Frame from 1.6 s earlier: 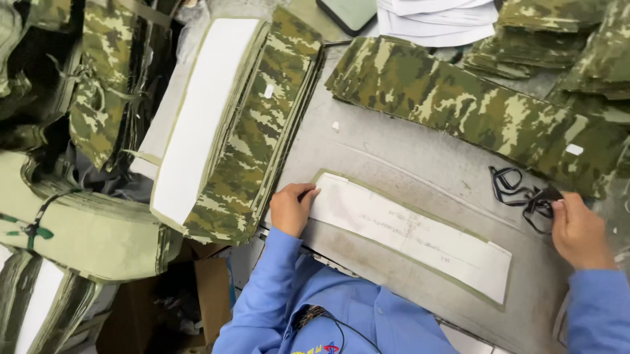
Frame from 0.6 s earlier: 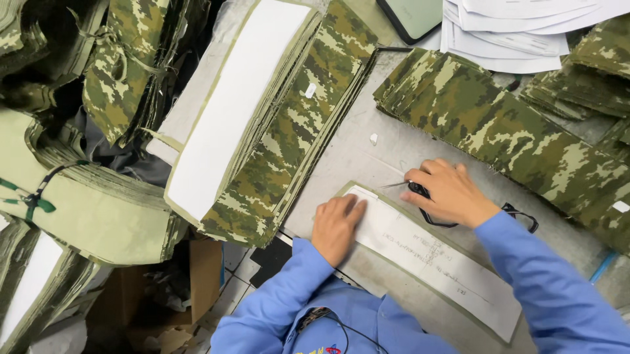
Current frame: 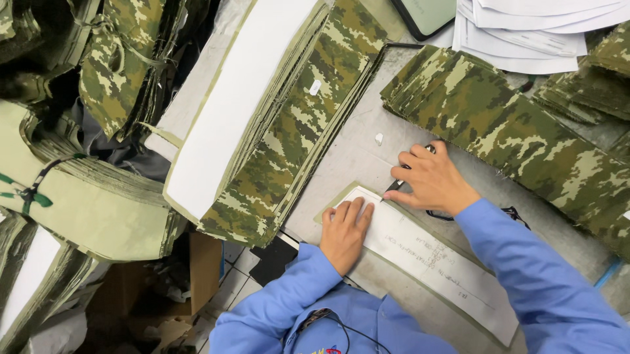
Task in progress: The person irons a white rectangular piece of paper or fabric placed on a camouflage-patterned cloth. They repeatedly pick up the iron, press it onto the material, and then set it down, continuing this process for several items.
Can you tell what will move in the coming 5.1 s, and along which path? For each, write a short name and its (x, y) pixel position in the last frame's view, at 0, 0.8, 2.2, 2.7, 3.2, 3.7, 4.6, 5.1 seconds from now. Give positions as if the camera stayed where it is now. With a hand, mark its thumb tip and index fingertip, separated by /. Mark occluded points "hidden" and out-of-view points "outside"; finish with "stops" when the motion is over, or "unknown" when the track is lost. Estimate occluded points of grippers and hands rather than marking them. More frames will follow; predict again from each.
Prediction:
black thread snips with cord: (404, 177) (531, 256) (541, 271) (579, 257) stops
steam iron: hidden (602, 352) (602, 352) (602, 352) outside (489, 291) (429, 230) (470, 287)
left hand: (366, 221)/(371, 207) (427, 255)/(423, 236) (508, 286)/(507, 280) (490, 284)/(499, 281) (492, 285)/(498, 283) (428, 244)/(435, 240) (378, 209)/(369, 197) (390, 225)/(384, 205)
right hand: (383, 194)/(403, 178) (513, 270)/(526, 253) (520, 286)/(536, 268) (562, 290)/(571, 252) outside (520, 321)/(534, 291) (425, 245)/(427, 211) (481, 302)/(485, 267)

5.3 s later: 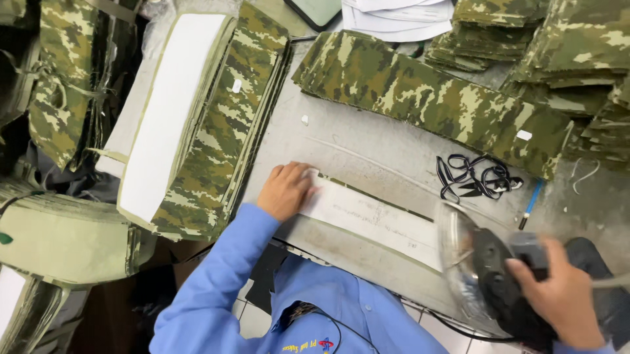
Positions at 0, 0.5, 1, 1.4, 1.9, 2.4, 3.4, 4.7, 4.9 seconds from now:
steam iron: (497, 275) (579, 298) stops
white paper collar template: (379, 220) (379, 220) (410, 174) stops
camouflage collar piece with white backing: (379, 222) (379, 222) (379, 222) (394, 227) (471, 154) (432, 104) stops
camouflage collar piece with white backing: (167, 116) (167, 116) (167, 116) (167, 116) (167, 116) (167, 116) (266, 184) (455, 256) (468, 252)
left hand: (316, 190)/(308, 183) (293, 185)/(286, 183) (298, 167)/(276, 151) (309, 217)/(299, 159) (390, 107)/(388, 102) (269, 60)/(254, 59) (268, 241)/(273, 206) (434, 240)/(431, 232) (439, 239)/(445, 232)
right hand: (514, 261)/(533, 244) (483, 260)/(491, 257) (500, 217)/(522, 215) (362, 219)/(352, 196) (554, 184)/outside (503, 199)/(507, 194) (379, 258)/(413, 226) (466, 262)/(498, 260) (453, 244)/(462, 237)

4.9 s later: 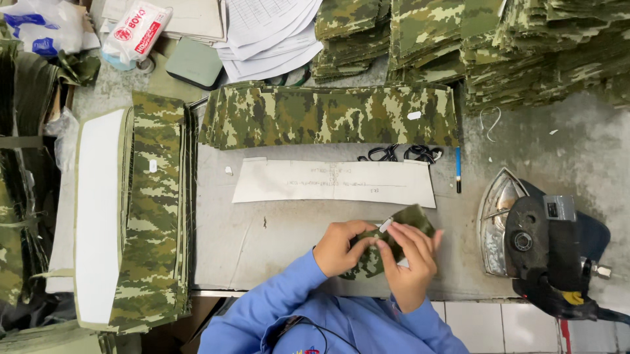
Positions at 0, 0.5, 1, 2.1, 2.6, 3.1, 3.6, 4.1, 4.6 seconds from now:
black thread snips with cord: (419, 155) (419, 155) (419, 155) (419, 155) (419, 155) (419, 155) (419, 155) (399, 162) (364, 178)
white paper collar template: (334, 181) (334, 181) (334, 181) (334, 181) (333, 184) (326, 243) (326, 244) (333, 243) (333, 243)
camouflage collar piece with white backing: (384, 246) (372, 243) (366, 235) (323, 253) (320, 261) (320, 261) (326, 247) (334, 244) (334, 244)
left hand: (372, 238)/(377, 229) (377, 231)/(380, 228) (349, 220)/(347, 217) (245, 242)/(239, 239) (245, 188)/(232, 184) (230, 245)/(226, 241) (231, 246)/(224, 243) (228, 244)/(228, 240) (228, 244)/(229, 239)
right hand: (381, 239)/(386, 229) (394, 222)/(384, 220) (386, 228)/(389, 225) (433, 244)/(443, 235) (427, 200)/(436, 183) (426, 257)/(425, 244) (423, 255)/(419, 247) (414, 165)/(409, 157) (391, 174)/(371, 162)

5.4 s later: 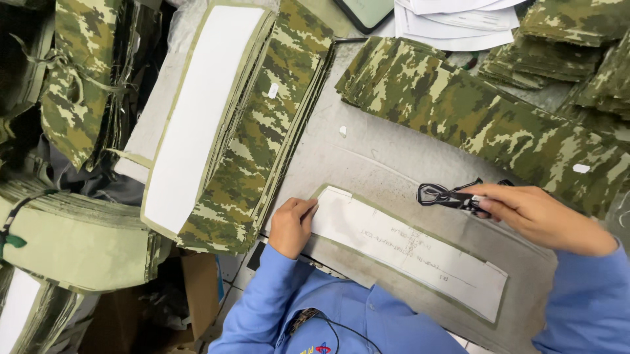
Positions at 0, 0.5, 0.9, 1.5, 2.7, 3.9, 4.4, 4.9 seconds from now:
black thread snips with cord: (465, 203) (365, 171) (360, 168) (365, 174) (365, 172) (513, 244) (508, 243) (538, 219)
left hand: (313, 207)/(316, 201) (350, 226)/(349, 203) (349, 226)/(348, 203) (350, 227)/(349, 204) (350, 226)/(348, 204) (471, 261)/(471, 259) (473, 262)/(474, 259) (468, 260)/(474, 255)
right hand: (483, 204)/(458, 193) (354, 189)/(373, 168) (352, 192)/(365, 168) (353, 192)/(366, 167) (352, 190)/(367, 168) (494, 261)/(507, 238) (493, 260)/(506, 238) (551, 263)/(559, 220)

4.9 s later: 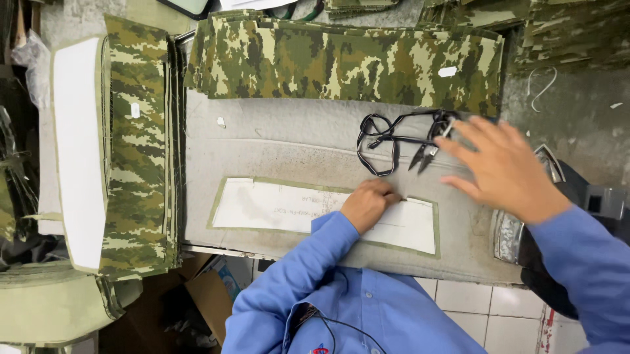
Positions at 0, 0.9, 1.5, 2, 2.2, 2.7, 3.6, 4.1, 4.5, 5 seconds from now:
steam iron: (556, 211) (408, 227) (329, 203) (292, 193) (316, 207) (535, 235) (552, 230) stops
white paper collar template: (323, 211) (323, 211) (323, 211) (323, 211) (323, 211) (323, 211) (340, 154) (339, 145) stops
camouflage collar piece with white backing: (323, 212) (323, 212) (323, 212) (323, 212) (323, 212) (323, 212) (323, 212) (298, 214) (430, 141) (352, 61)
left hand: (393, 205)/(398, 198) (321, 205)/(331, 198) (258, 195)/(264, 185) (238, 201)/(231, 187) (250, 214)/(248, 186) (246, 205)/(236, 194) (216, 186)/(195, 173) (215, 222)/(200, 165) (289, 138)/(293, 128) (235, 23)/(216, 19)
right hand: (442, 182)/(437, 137) (392, 237)/(399, 202) (300, 216)/(302, 181) (252, 211)/(250, 175) (278, 227)/(278, 192) (541, 219)/(585, 209) (454, 168)/(468, 163) (270, 221)/(269, 214) (496, 143)/(572, 183) (469, 96)/(488, 80)

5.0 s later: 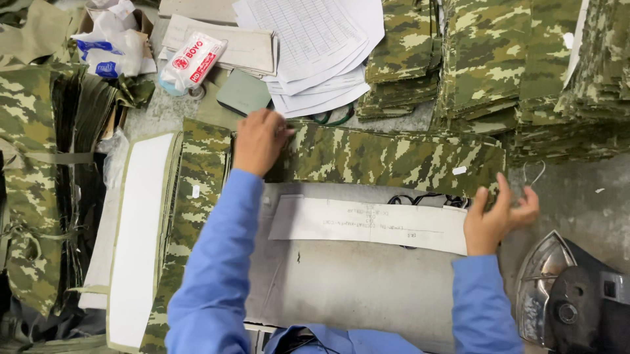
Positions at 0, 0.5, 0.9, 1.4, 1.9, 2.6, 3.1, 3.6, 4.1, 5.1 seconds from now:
camouflage collar piece with white backing: (140, 236) (145, 231) (128, 243) outside (380, 289) (426, 294) (437, 301) (435, 296) (431, 296) (411, 298)
left hand: (295, 131)/(280, 128) (132, 279)/(114, 289) (114, 281)/(79, 286) outside/(308, 345) (304, 269)/(288, 248) (394, 288)/(397, 280) (426, 285)/(432, 279) (429, 275)/(435, 270) (425, 277)/(431, 273) (305, 255)/(331, 254)
right hand: (483, 188)/(497, 176) (389, 269)/(387, 265) (391, 272)/(388, 267) outside/(418, 350) (396, 294)/(396, 290) (426, 302)/(476, 285) (431, 285)/(443, 276) (443, 272)/(441, 273) (451, 268)/(448, 269) (430, 312)/(431, 298)

